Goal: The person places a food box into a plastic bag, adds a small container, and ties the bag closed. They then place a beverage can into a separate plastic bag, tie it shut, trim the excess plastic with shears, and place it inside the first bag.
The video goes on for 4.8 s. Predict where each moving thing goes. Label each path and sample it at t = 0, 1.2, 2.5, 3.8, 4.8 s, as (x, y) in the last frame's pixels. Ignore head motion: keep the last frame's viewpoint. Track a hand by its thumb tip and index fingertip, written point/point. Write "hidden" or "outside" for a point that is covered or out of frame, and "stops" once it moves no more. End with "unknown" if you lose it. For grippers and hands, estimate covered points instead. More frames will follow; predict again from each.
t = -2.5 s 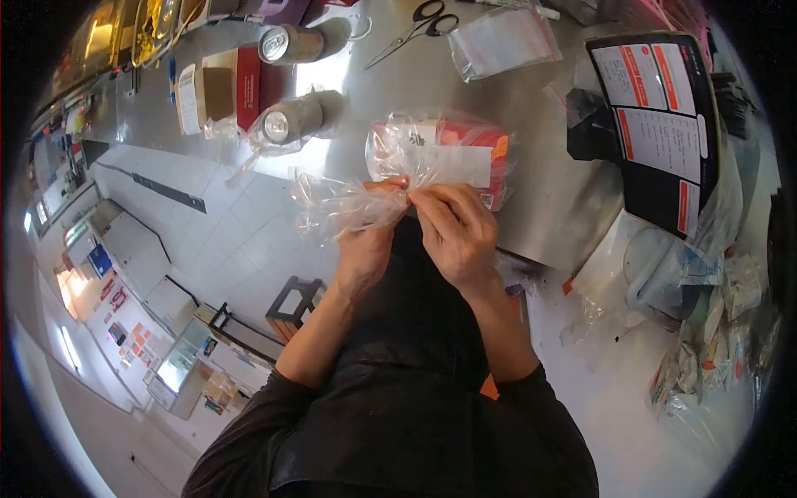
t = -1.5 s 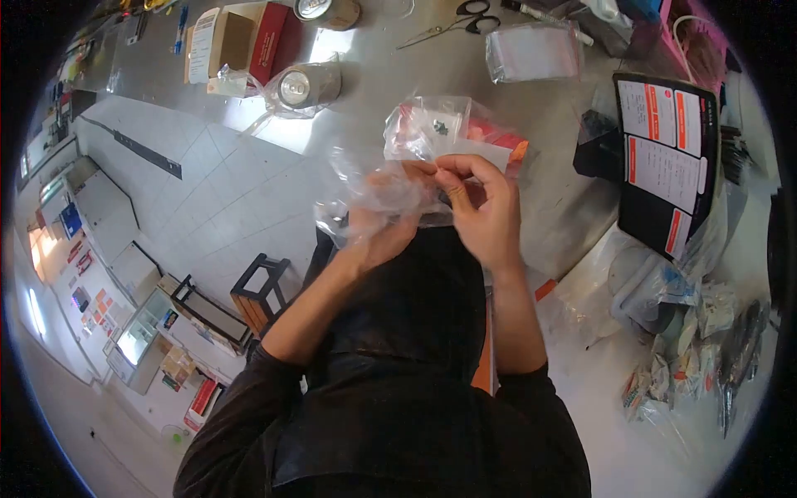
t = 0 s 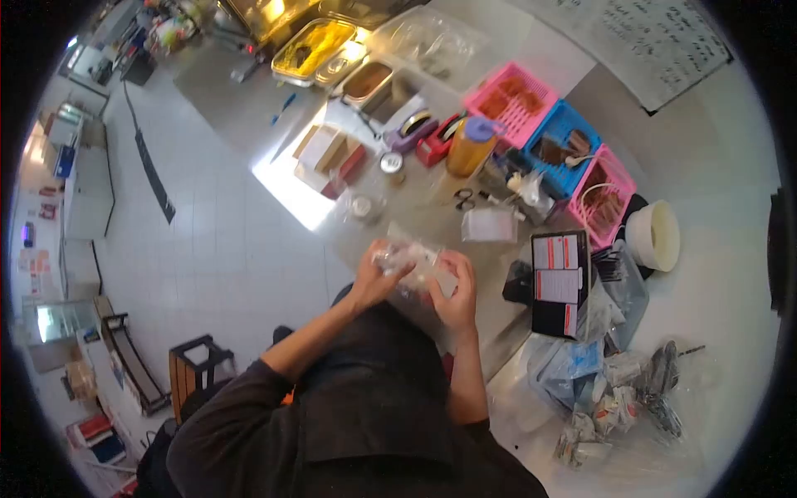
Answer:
red food box in clear plastic bag: (417, 265) (422, 274) (422, 268) (424, 270) (442, 266)
black-handled scissors: (456, 200) (456, 200) (424, 338) (489, 323) (496, 301)
left hand: (410, 266)/(400, 248) (392, 286)/(380, 288) (418, 296)/(416, 290) (413, 296)/(408, 290) (433, 280)/(429, 274)
right hand: (431, 275)/(443, 258) (423, 304)/(418, 303) (417, 344)/(413, 333) (475, 337)/(479, 324) (498, 160)/(498, 158)

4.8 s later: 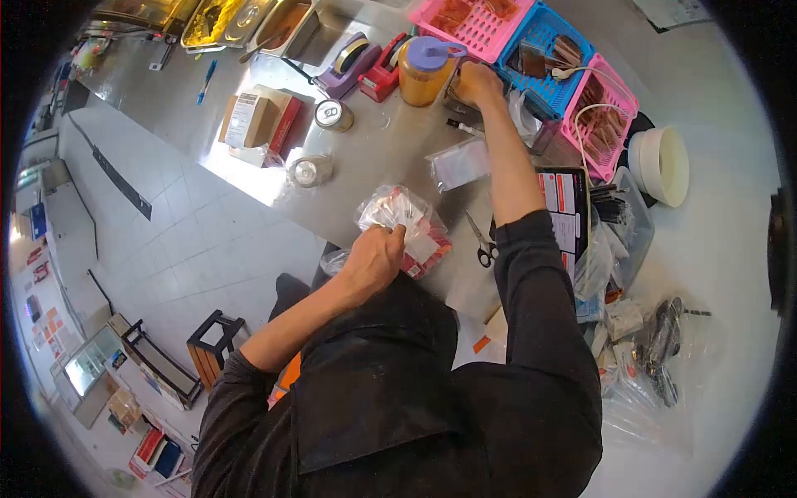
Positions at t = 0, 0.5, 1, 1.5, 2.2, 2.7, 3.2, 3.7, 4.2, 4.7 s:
red food box in clear plastic bag: (408, 229) (412, 240) (418, 249) (419, 247) (420, 251) (421, 246) (419, 237) (406, 230) (381, 221) (367, 221)
left hand: (401, 247)/(395, 240) (393, 252)/(391, 239) (402, 256)/(405, 250) (407, 260)/(403, 252) (397, 257)/(399, 238) (394, 253)/(398, 239) (402, 255)/(395, 243) (391, 244)/(383, 241) stops
right hand: (465, 80)/(465, 76) (493, 76)/(491, 77) (468, 249)/(463, 248) (445, 257)/(441, 255) (433, 267)/(423, 265) (422, 274)/(414, 276) (396, 250)/(390, 245) (389, 252)/(381, 237) (397, 226)/(401, 225) (271, 151)/(273, 152)

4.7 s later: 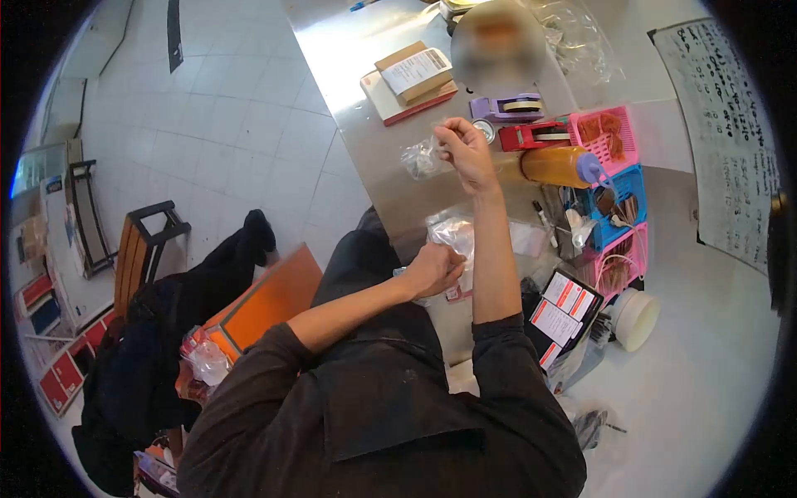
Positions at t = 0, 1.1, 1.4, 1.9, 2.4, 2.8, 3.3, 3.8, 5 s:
red food box in clear plastic bag: (453, 240) (460, 254) (462, 254) (477, 278) (474, 282) (471, 288) (478, 293) (481, 300) (485, 301)
beverage can in clear plastic bag: (423, 158) (424, 162) (470, 172) (469, 233) (498, 245) (503, 253) (499, 253) (499, 251) (502, 245)
left hand: (459, 269)/(458, 267) (455, 271)/(455, 263) (456, 269)/(459, 261) (468, 267)/(469, 261) (478, 272)/(489, 258) (482, 284)/(494, 289) (478, 280)/(480, 280) (479, 280)/(481, 280) (485, 281)/(491, 281)
right hand: (439, 127)/(438, 129) (437, 155)/(448, 150) (513, 168)/(518, 167) (526, 256)/(524, 258) (489, 277)/(493, 277) (485, 289)/(492, 287) (482, 303)/(489, 304) (466, 288)/(476, 291) (479, 283)/(484, 285)

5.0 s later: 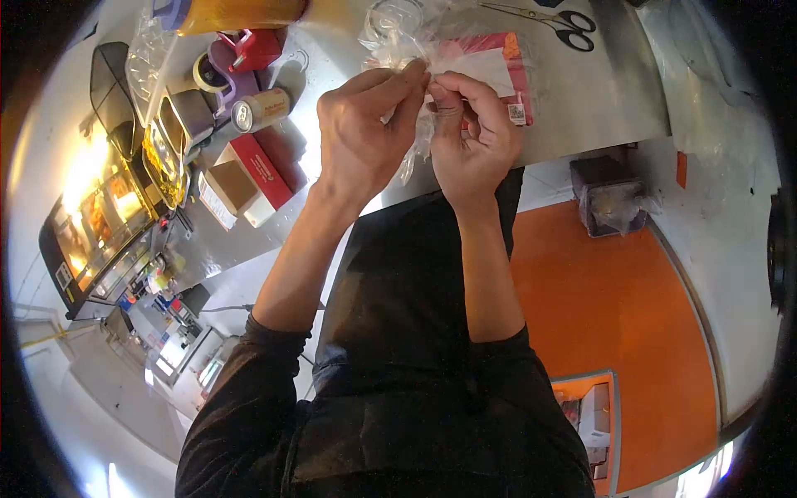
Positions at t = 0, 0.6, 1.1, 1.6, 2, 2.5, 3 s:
red food box in clear plastic bag: (483, 72) (488, 70) (481, 58) (479, 69) (472, 66) (470, 64) (483, 55)
beverage can in clear plastic bag: (396, 26) (397, 24) (398, 26) (398, 22) (387, 18) stops
left hand: (421, 83)/(422, 67) (420, 79)/(420, 68) (399, 101)/(421, 69) (416, 90)/(430, 74) (400, 80)/(419, 72) (394, 85)/(411, 73) (382, 105)/(398, 94)
right hand: (438, 87)/(438, 78) (439, 86)/(436, 75) (439, 76)/(435, 63) (455, 71)/(459, 79) (445, 76)/(447, 58) (441, 66)/(445, 61) (439, 84)/(435, 73)

